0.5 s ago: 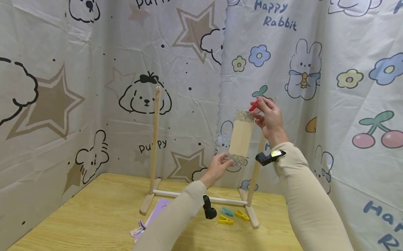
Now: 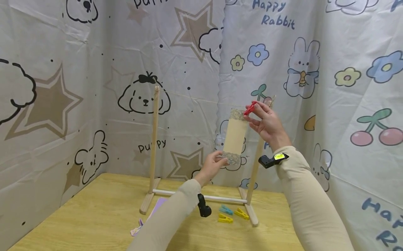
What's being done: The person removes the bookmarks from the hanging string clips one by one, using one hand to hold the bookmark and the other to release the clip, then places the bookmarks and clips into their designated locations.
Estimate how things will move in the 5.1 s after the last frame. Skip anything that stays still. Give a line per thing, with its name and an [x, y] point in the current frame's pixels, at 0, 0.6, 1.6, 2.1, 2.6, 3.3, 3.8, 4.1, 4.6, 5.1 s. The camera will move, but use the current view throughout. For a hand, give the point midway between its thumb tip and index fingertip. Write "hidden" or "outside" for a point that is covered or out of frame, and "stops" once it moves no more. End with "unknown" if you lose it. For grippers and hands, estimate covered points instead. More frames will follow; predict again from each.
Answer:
beige bookmark with patterned ends: [235, 137] [230, 138] [221, 145] [218, 148] [212, 151] [205, 158] [199, 162] [195, 165] [192, 169] [188, 172]
red clip: [250, 109] [253, 113] [247, 125] [245, 135] [242, 142] [239, 154] [238, 160] [239, 165] [239, 170] [237, 176]
left hand: [226, 156] [221, 157] [213, 165] [209, 170] [204, 173] [197, 180] [190, 183] [186, 186] [183, 188] [179, 194]
right hand: [252, 103] [255, 108] [248, 119] [245, 128] [242, 135] [238, 147] [236, 154] [237, 157] [237, 163] [235, 168]

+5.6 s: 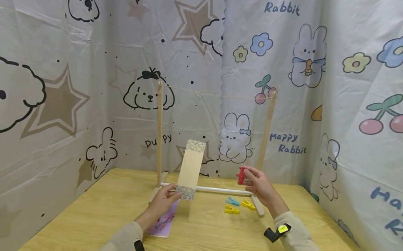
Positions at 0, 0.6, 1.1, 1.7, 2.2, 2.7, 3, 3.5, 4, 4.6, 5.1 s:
beige bookmark with patterned ends: [190, 169] [183, 172] [176, 177] [162, 184] [163, 192] [165, 208] [165, 209] stops
red clip: [241, 176] [245, 183] [249, 192] [249, 196] [249, 198] [248, 199] [248, 201] [248, 208] stops
left hand: [181, 189] [174, 194] [166, 197] [154, 205] [153, 210] [155, 218] [154, 220] stops
right hand: [240, 167] [244, 174] [246, 182] [246, 186] [246, 188] [246, 189] [245, 190] [242, 198] [241, 203] stops

